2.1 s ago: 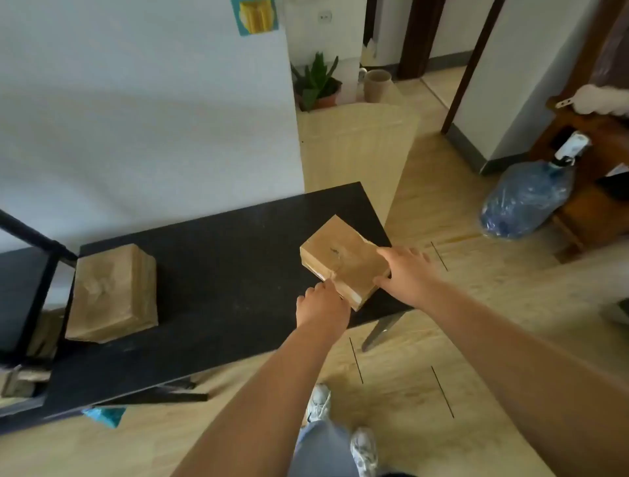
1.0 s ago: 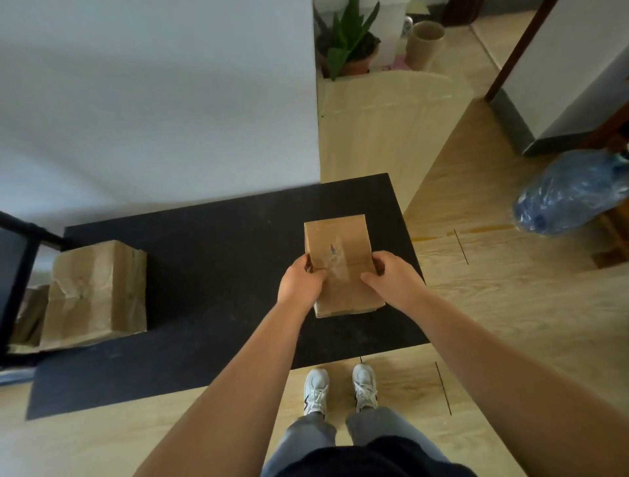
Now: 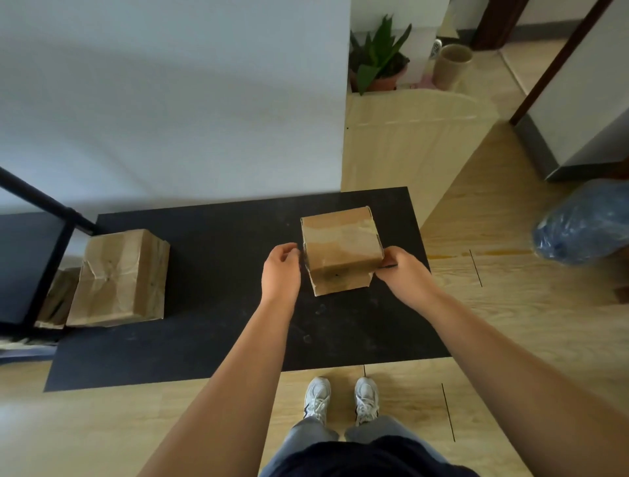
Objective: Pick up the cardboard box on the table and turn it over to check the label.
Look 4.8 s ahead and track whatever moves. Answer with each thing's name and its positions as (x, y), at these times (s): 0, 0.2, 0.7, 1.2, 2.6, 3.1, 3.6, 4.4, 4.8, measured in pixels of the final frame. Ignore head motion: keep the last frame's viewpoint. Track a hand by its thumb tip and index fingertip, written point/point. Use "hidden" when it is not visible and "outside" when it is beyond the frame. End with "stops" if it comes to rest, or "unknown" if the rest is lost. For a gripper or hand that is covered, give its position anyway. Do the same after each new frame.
cardboard box with N294 shipping label: (341, 249) (343, 251) (334, 235) (333, 251) (333, 277) (343, 275) (337, 285) (330, 240) (327, 207)
left hand: (293, 251)/(296, 244) (304, 234)/(303, 236) (307, 241)/(296, 228) (298, 277)/(303, 267) (302, 278)/(297, 266) (307, 275)/(302, 255) (324, 293)/(302, 286) (289, 248)/(289, 243) (272, 214)/(279, 214)
right hand: (375, 265)/(373, 257) (392, 236)/(384, 231) (365, 237)/(368, 227) (372, 272)/(368, 263) (373, 276)/(391, 260) (360, 282)/(372, 285) (354, 284)/(366, 274) (358, 239)/(363, 229) (380, 204)/(369, 203)

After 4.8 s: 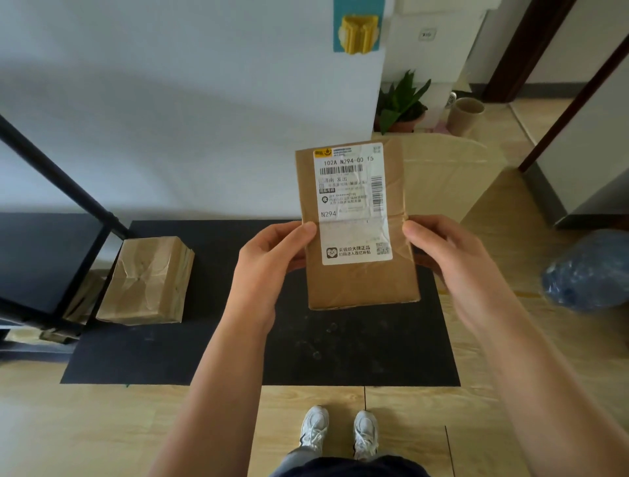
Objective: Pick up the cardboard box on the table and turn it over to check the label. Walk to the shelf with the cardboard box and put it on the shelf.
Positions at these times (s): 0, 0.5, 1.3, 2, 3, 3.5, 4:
cardboard box with N294 shipping label: (357, 225) (363, 211) (375, 190) (320, 259) outside outside outside
left hand: (309, 227)/(313, 229) (315, 209)/(311, 194) (311, 201)/(307, 169) (280, 257)/(279, 240) outside outside outside
right hand: (404, 226)/(393, 225) (416, 208)/(396, 195) (436, 199)/(416, 170) (359, 252)/(354, 245) outside outside outside

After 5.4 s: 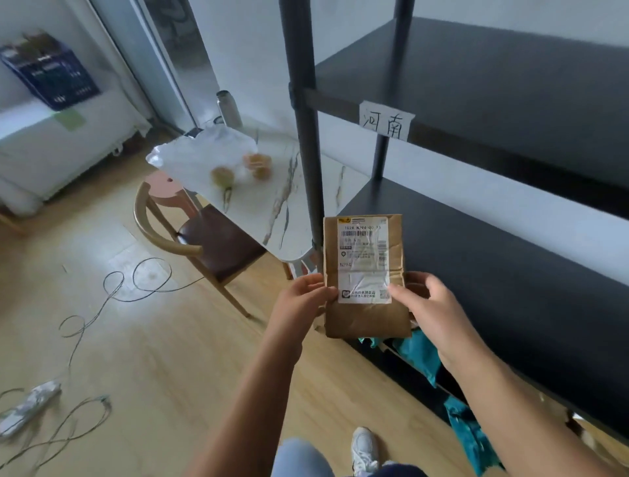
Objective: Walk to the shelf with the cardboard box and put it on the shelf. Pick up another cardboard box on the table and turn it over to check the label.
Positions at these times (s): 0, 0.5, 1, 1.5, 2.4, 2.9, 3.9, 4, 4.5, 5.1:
cardboard box with N294 shipping label: (366, 276) (338, 250) (326, 273) (312, 178) outside outside hidden hidden hidden hidden
left hand: (335, 294)/(334, 283) (304, 250)/(311, 242) (295, 256)/(304, 252) (244, 172)/(276, 155) outside outside unknown
right hand: (386, 283)/(394, 279) (352, 254)/(365, 260) (335, 289)/(357, 291) (345, 219)/(375, 203) outside/(473, 12) outside unknown

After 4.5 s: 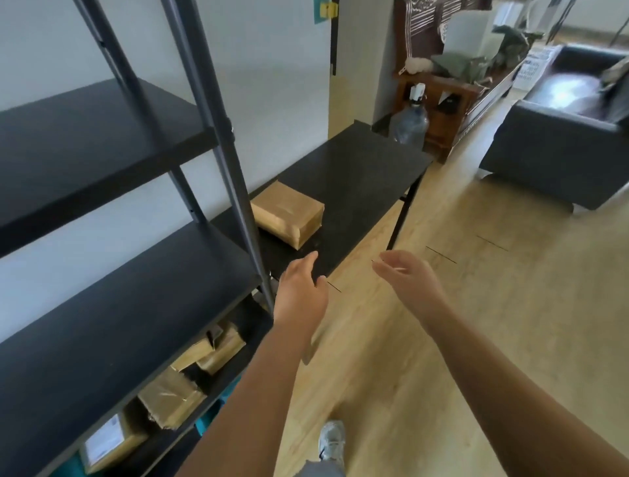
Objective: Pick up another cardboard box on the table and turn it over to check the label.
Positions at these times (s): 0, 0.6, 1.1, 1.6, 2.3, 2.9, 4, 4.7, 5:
cardboard box with G155 shipping label: (288, 214) (288, 214) (286, 214) (288, 204) (286, 196) (288, 199) (305, 221) (301, 214) (302, 219)
left hand: (323, 273)/(314, 245) (308, 212)/(293, 200) (304, 223)/(290, 225) (289, 202)/(278, 199) (284, 185)/(274, 194) (284, 186)/(274, 194) (303, 217)/(289, 199) (312, 213)/(297, 211) (321, 208)/(309, 219)
right hand: (374, 259)/(379, 251) (345, 195)/(344, 190) (320, 204)/(316, 196) (310, 186)/(304, 180) (311, 170)/(306, 169) (305, 172)/(302, 177) (324, 205)/(312, 189) (330, 202)/(318, 193) (332, 198)/(317, 194)

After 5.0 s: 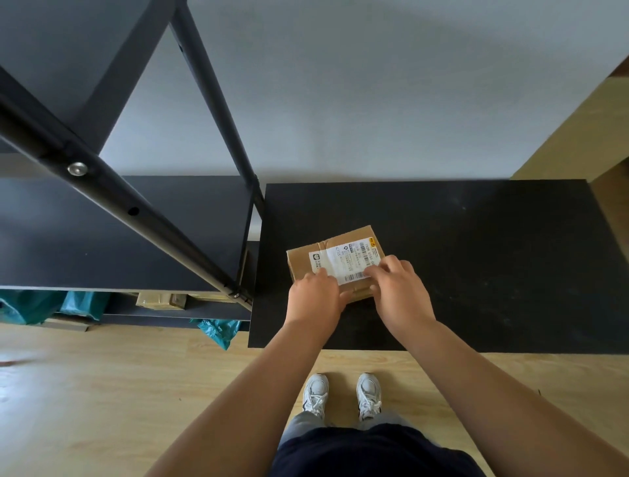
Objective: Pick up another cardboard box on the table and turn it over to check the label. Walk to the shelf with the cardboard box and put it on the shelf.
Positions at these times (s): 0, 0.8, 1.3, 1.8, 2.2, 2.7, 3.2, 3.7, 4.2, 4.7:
cardboard box with G155 shipping label: (337, 266) (348, 274) (348, 273) (357, 253) (371, 229) (397, 219) (386, 248) (314, 328) outside outside
left hand: (346, 285)/(327, 281) (324, 274)/(318, 269) (329, 283)/(316, 271) (336, 274)/(318, 255) (331, 240)/(323, 224) (349, 239)/(334, 207) (364, 249)/(332, 237) (283, 322)/(270, 328) outside outside
right hand: (374, 285)/(365, 261) (361, 284)/(374, 265) (361, 281)/(374, 271) (372, 250)/(386, 245) (395, 228)/(401, 216) (420, 237)/(433, 204) (412, 253)/(421, 226) (334, 322)/(339, 304) (75, 472)/(93, 436) outside

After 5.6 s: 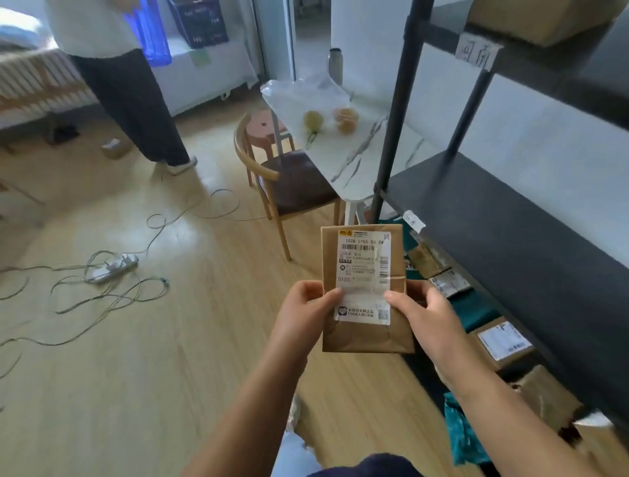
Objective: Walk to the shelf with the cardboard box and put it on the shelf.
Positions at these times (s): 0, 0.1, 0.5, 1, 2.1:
cardboard box with G155 shipping label: (366, 288) (353, 265) (374, 234) (408, 204) (455, 162)
left hand: (340, 288)/(328, 287) (328, 261)/(319, 262) (355, 218)/(353, 224) (391, 187)/(387, 193) (430, 160)/(436, 160)
right hand: (384, 289)/(392, 283) (370, 268)/(377, 267) (383, 242)/(392, 247) (406, 212)/(428, 212) (460, 176)/(459, 178)

